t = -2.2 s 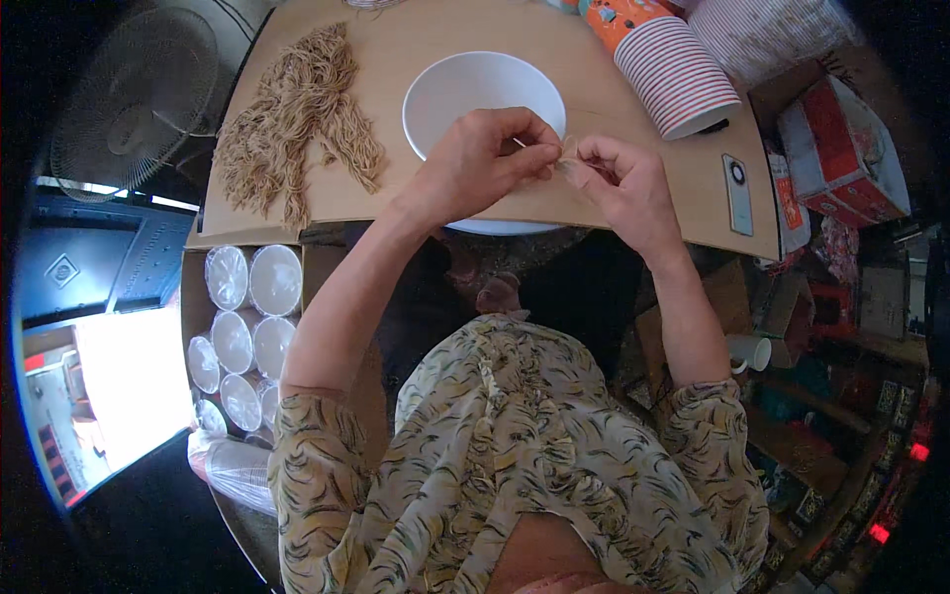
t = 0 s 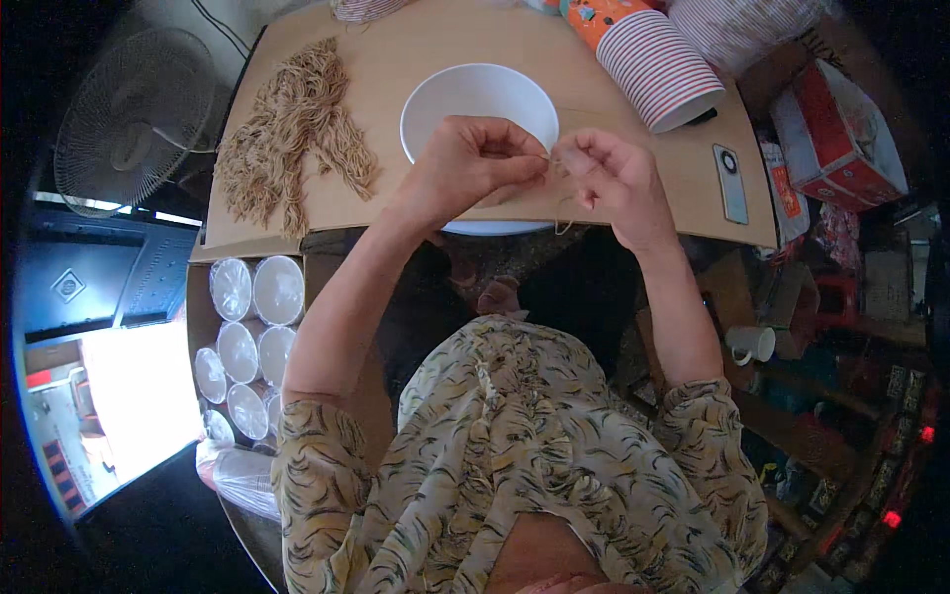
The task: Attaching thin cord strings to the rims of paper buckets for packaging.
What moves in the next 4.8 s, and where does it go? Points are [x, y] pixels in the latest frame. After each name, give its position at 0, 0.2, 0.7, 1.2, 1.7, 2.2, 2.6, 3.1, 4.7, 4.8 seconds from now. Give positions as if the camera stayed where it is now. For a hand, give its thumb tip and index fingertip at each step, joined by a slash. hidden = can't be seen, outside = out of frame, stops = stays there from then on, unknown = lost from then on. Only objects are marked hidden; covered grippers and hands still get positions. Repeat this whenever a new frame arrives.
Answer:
thin tan cord: [555, 175] [556, 176] [552, 182] [557, 187] [561, 182] [556, 180] [552, 178] [554, 180] [573, 214] [575, 211]
left hand: [542, 163]/[542, 161] [541, 168]/[541, 163] [538, 180]/[535, 175] [539, 189]/[538, 180] [542, 183]/[536, 177] [542, 179]/[538, 171] [538, 175]/[537, 163] [537, 177]/[538, 170] [543, 192]/[546, 180] [544, 193]/[547, 181]
right hand: [566, 151]/[557, 153] [558, 164]/[554, 163] [558, 171]/[553, 169] [562, 181]/[558, 184] [573, 167]/[563, 171] [572, 164]/[561, 169] [571, 161]/[558, 168] [565, 158]/[552, 172] [592, 213]/[594, 210] [595, 216]/[597, 215]

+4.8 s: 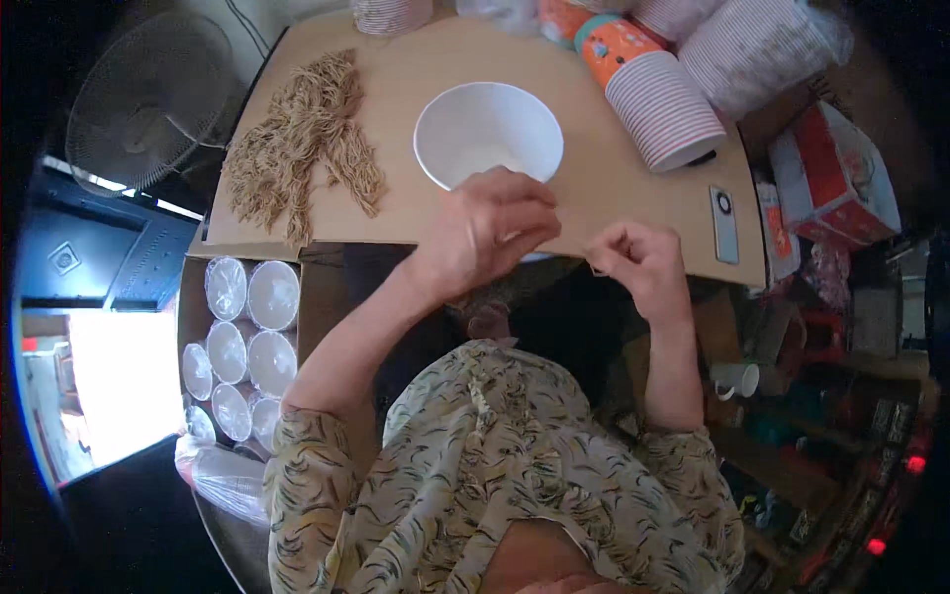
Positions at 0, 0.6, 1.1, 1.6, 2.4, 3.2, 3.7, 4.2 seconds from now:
orange printed paper bucket with white interior: [488, 140] [488, 140] [488, 140] [488, 140] [488, 140] [488, 140] [473, 136] [458, 140]
thin tan cord: [573, 247] [595, 229] [612, 204] [594, 166] [574, 177] [533, 196] [523, 154] [507, 121]
left hand: [546, 227]/[550, 216] [519, 204]/[530, 189] [428, 203]/[444, 144] [558, 176]/[558, 150] [497, 275]/[501, 277] [484, 290]/[478, 278] [433, 167]/[440, 140] [450, 150]/[446, 137]
right hand: [592, 253]/[594, 252] [656, 274]/[654, 278] [670, 236]/[651, 223] [609, 200]/[589, 189] [574, 211]/[559, 202] [506, 289]/[505, 281] [536, 173]/[536, 170] [484, 170]/[497, 167]

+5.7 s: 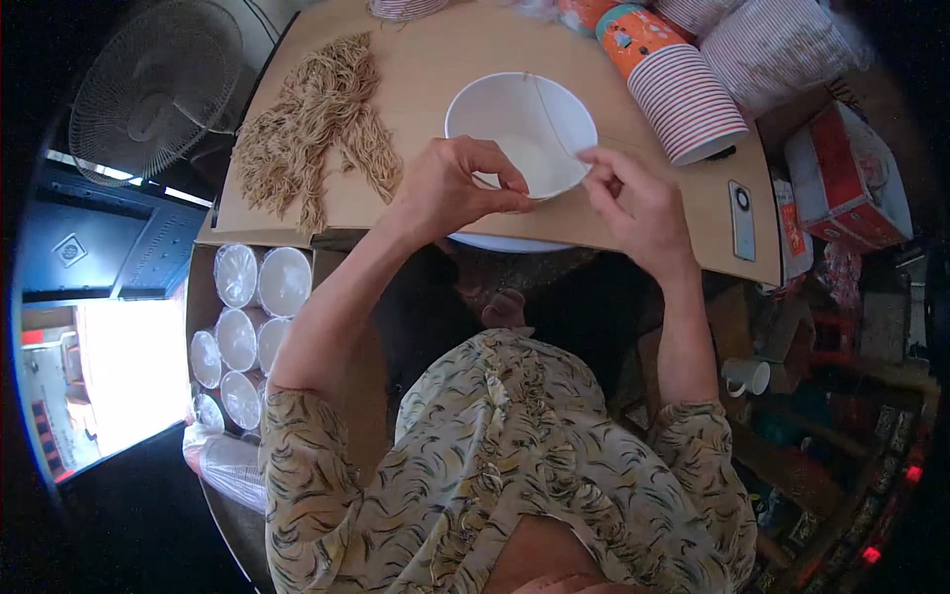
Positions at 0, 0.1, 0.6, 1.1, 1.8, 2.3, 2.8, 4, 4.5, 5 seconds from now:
orange printed paper bucket with white interior: [521, 137] [518, 135] [522, 146] [527, 154] [540, 167] stops
thin tan cord: [563, 144] [557, 140] [566, 156] [521, 170] [545, 163] [554, 162] [552, 158] [550, 158] stops
left hand: [521, 202]/[516, 190] [519, 197]/[514, 187] [519, 145]/[524, 158] [530, 153]/[539, 168] [545, 168]/[557, 188] [551, 185]/[554, 196] [542, 180]/[557, 190] [527, 164]/[533, 166] [526, 173]/[532, 159] [529, 174]/[533, 158]
right hand: [588, 188]/[584, 163] [584, 186]/[578, 163] [565, 218]/[539, 185] [556, 126]/[547, 113] [572, 180]/[574, 169] [579, 190]/[571, 184] [577, 191]/[581, 179] [568, 154]/[562, 154] [553, 148]/[549, 154] [551, 160]/[549, 167]

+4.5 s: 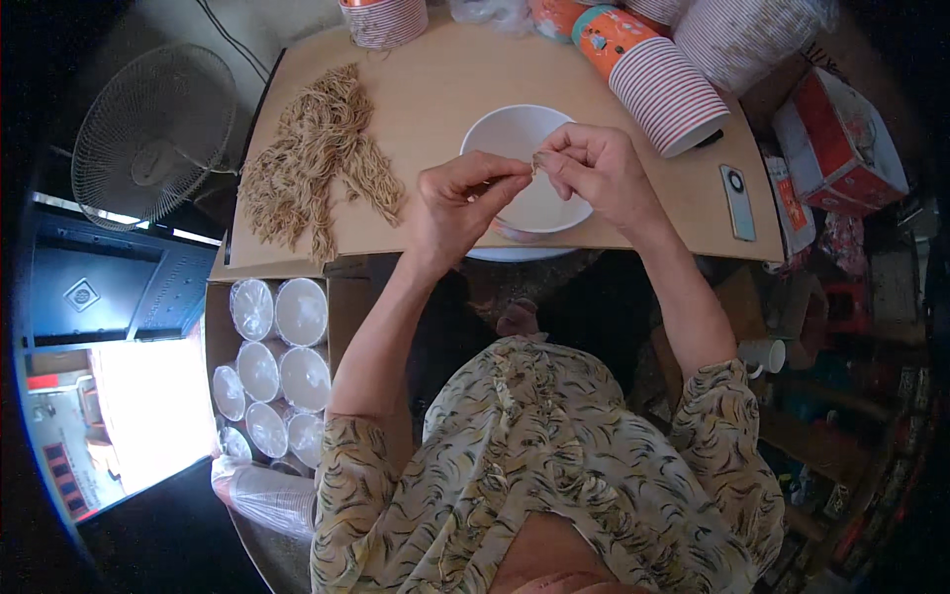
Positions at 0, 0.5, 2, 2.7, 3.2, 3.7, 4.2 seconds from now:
thin tan cord: [536, 163] [535, 169] [543, 182] [548, 178] [545, 180] [539, 195] [547, 196]
left hand: [520, 184]/[524, 170] [522, 185]/[524, 170] [531, 186]/[532, 180] [540, 192]/[537, 182] [530, 187]/[533, 181] [529, 200]/[526, 192] [532, 200]/[526, 198]
right hand: [542, 157]/[540, 163] [542, 169]/[541, 176] [551, 184]/[549, 185] [554, 176]/[550, 184] [554, 177]/[545, 168] [545, 193]/[539, 187] [557, 181]/[551, 190]

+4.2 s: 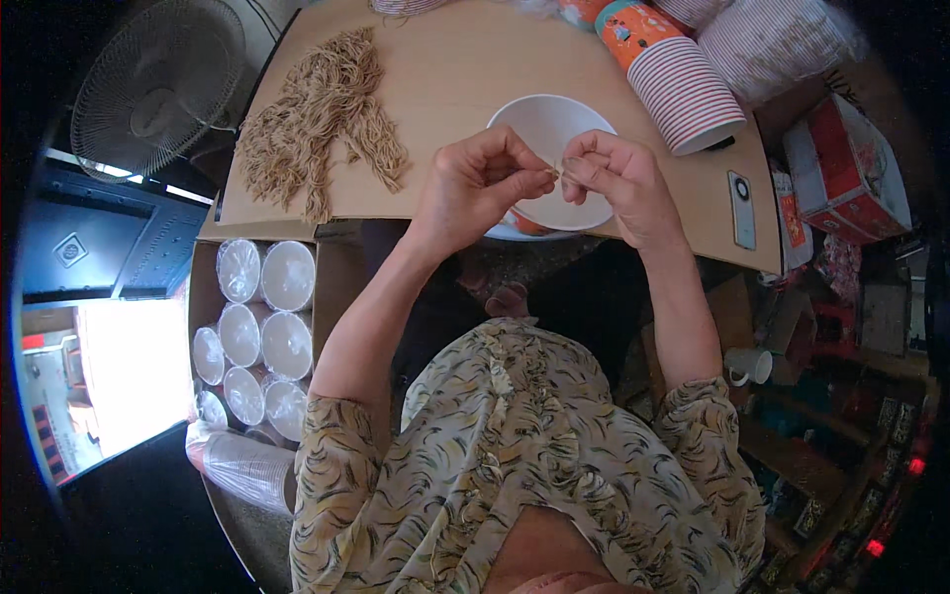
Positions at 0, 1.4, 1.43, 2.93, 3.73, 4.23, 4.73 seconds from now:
orange printed paper bucket with white interior: [552, 163] [552, 163] [552, 163] [476, 148] outside outside outside
thin tan cord: [558, 174] [552, 183] [555, 185] [414, 202] hidden hidden hidden
left hand: [543, 176]/[536, 173] [547, 193]/[552, 175] [548, 195]/[551, 180] [429, 152]/[428, 136] [320, 46]/[343, 36] [393, 141]/[410, 138] [469, 151]/[478, 151]
right hand: [571, 160]/[563, 169] [567, 186]/[574, 184] [567, 189]/[574, 186] [580, 92]/[527, 90] outside outside [470, 85]/[470, 76]

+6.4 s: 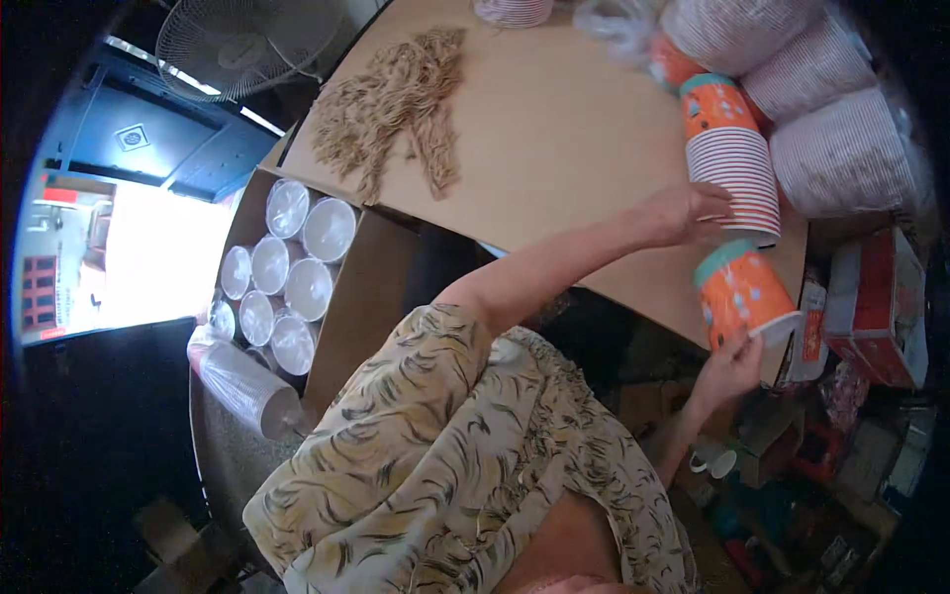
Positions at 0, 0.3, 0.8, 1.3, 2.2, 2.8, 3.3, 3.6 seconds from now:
orange printed paper bucket with white interior: [745, 294] [650, 230] [585, 173] [590, 176] [590, 176] [579, 159] [573, 226] [567, 220]
thin tan cord: hidden hidden hidden [466, 219] [520, 228] [651, 335] [594, 223] [601, 209]
left hand: [718, 233]/[727, 219] [551, 228]/[554, 222] [442, 185]/[441, 178] [465, 226]/[464, 219] [547, 281]/[549, 244] [565, 213]/[573, 199] [545, 222]/[566, 191] [523, 217]/[544, 189]
right hand: [743, 320]/[742, 315] [648, 285]/[655, 272] [556, 244]/[559, 221] [541, 278]/[543, 256] [553, 299]/[553, 295] [665, 330]/[660, 317] [599, 236]/[601, 226] [611, 216]/[613, 206]

